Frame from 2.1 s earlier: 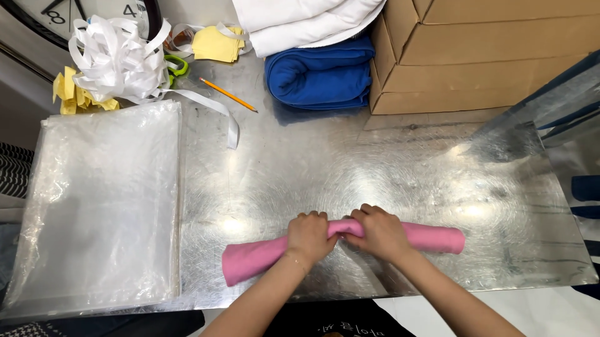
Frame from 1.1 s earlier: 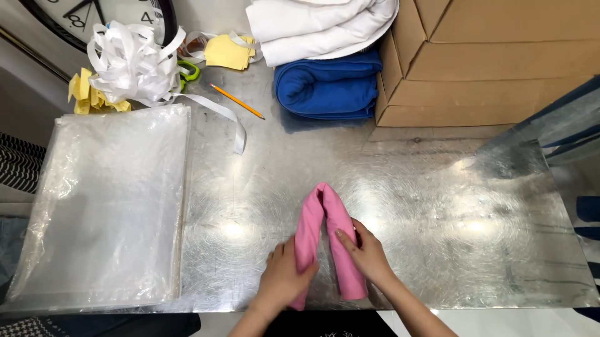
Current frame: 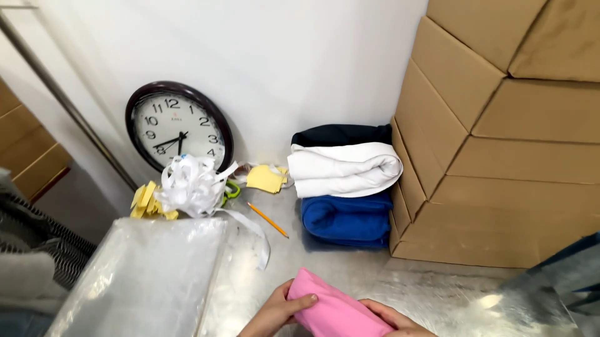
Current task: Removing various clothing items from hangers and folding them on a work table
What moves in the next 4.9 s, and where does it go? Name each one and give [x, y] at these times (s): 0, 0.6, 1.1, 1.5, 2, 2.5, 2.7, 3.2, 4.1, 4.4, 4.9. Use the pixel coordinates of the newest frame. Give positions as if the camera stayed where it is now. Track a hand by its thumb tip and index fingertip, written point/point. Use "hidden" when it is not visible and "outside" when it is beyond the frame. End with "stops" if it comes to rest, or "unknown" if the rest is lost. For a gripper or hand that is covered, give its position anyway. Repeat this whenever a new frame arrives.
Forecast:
pink garment: [336, 309] [345, 129] [341, 129] [340, 135] stops
folded white garment: [344, 169] [344, 169] [344, 169] [344, 169] [344, 169] [344, 169] [344, 169] [344, 169] [344, 169] [344, 169] [375, 185]
left hand: [315, 296]/[314, 283] [314, 115]/[310, 125] [343, 136]/[314, 124] [462, 246]/[468, 245] [490, 309]/[504, 303] outside outside outside [223, 244]/[224, 225] [246, 208]/[247, 197] [266, 176]/[271, 171]
right hand: [378, 336]/[354, 302] [384, 236]/[391, 218] unknown

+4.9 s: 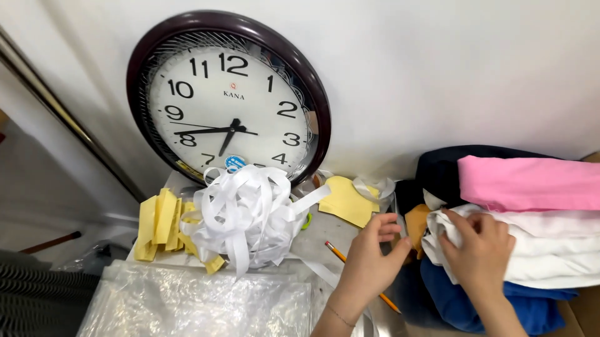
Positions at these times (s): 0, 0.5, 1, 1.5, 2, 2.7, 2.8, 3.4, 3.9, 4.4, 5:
pink garment: [530, 183] [530, 183] [530, 183] [531, 164] [533, 170] stops
folded white garment: [525, 247] [518, 247] [518, 246] [525, 255] [533, 249] [538, 254] [536, 255] [533, 255] [555, 251] [522, 244] [509, 242]
left hand: [407, 240]/[398, 220] [407, 240]/[402, 224] [422, 242]/[408, 219] [484, 271]/[482, 246] [474, 271]/[481, 241] [479, 281]/[491, 278] [476, 279]/[487, 276] [466, 283]/[484, 273] [474, 252]/[501, 234] [455, 281]/[464, 226] [446, 262]/[445, 233]
right hand: [444, 232]/[449, 210] [452, 225]/[457, 222] [480, 226]/[528, 188] [492, 175]/[505, 153] [507, 230]/[541, 196] [513, 260]/[519, 244] [510, 263]/[515, 247] [506, 263]/[511, 247] [566, 303]/[580, 289] [531, 324]/[531, 306] outside

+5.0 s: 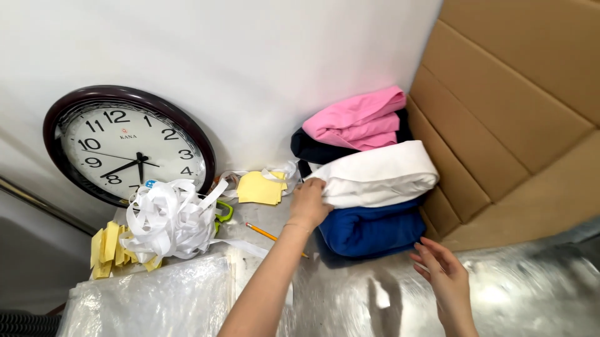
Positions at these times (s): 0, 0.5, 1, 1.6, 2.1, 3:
folded white garment: [373, 175] [356, 172] [356, 172] [356, 172] hidden hidden
left hand: [329, 204]/[324, 183] [438, 290]/[433, 250] outside outside outside outside
right hand: [423, 250]/[422, 240] outside/[534, 317] outside outside outside outside

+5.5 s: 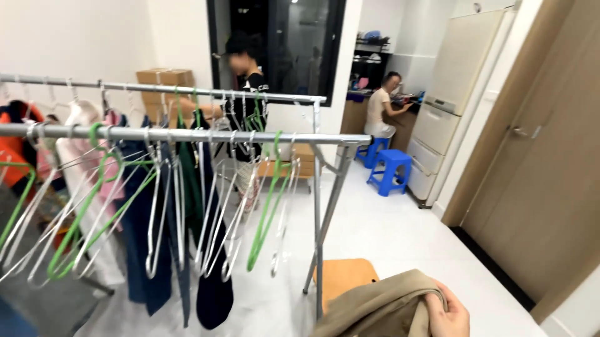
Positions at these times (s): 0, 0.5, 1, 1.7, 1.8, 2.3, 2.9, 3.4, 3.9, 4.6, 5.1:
khaki shorts: [384, 309] [410, 287] [350, 257] [345, 303] [344, 316] outside outside hidden outside hidden hidden
silver wire hanger: hidden hidden [291, 200] [280, 206] [280, 206] [280, 206] hidden hidden hidden hidden hidden
right hand: [426, 292]/[422, 282] [427, 267]/[427, 263] [373, 228]/[368, 223] [360, 250]/[346, 242] [348, 265]/[333, 256] outside outside unknown

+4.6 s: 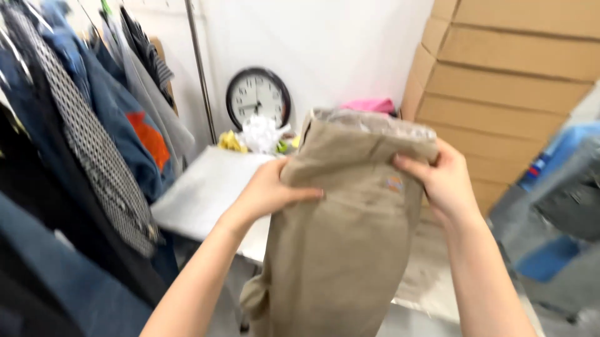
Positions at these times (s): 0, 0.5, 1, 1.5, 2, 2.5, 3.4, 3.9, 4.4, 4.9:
khaki shorts: [347, 220] [340, 97] [305, 219] [302, 224] [304, 224] [306, 226] [303, 212] [304, 215] [308, 219] [315, 225]
left hand: [327, 194]/[314, 165] [281, 102]/[284, 76] [288, 274]/[285, 269] [309, 284]/[296, 252] [297, 272]/[309, 256] [297, 277]/[309, 260] [278, 225]/[272, 234] [299, 257]/[294, 226] [290, 264]/[293, 246] [293, 227]/[288, 217]
right hand: [384, 159]/[401, 136] [376, 90]/[384, 79] [338, 251]/[331, 252] [325, 240]/[321, 252] [325, 247]/[325, 246] [324, 253]/[324, 243] [328, 238]/[331, 242] [327, 242]/[338, 240] [326, 270]/[316, 244] [319, 252]/[322, 255]

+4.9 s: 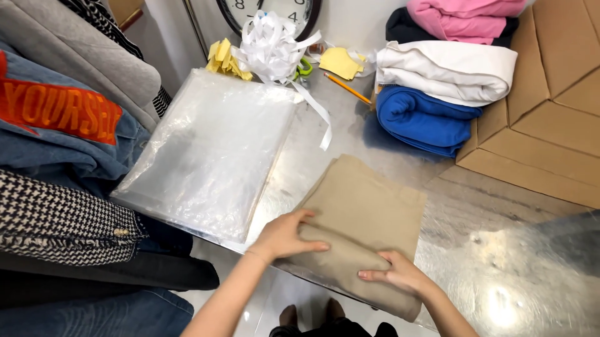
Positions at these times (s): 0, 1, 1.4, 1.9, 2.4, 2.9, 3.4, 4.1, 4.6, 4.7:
khaki shorts: [356, 234] [360, 233] [364, 217] [373, 206] [376, 196] [379, 149] [342, 164] [437, 37] [443, 44] [444, 44]
left hand: [326, 251]/[316, 215] [325, 278]/[343, 244] [344, 227]/[347, 218] [369, 223]/[369, 195] [361, 210]/[365, 184] [380, 207]/[358, 186] [348, 157]/[327, 151] [422, 4]/[428, 18] [455, 21]/[430, 52] [458, 28]/[429, 58]
right hand: [359, 275]/[362, 272] [359, 296]/[363, 251] [374, 252]/[375, 217] [369, 237]/[372, 202] [382, 219]/[382, 177] [379, 168]/[394, 163] [338, 191]/[355, 181] unknown

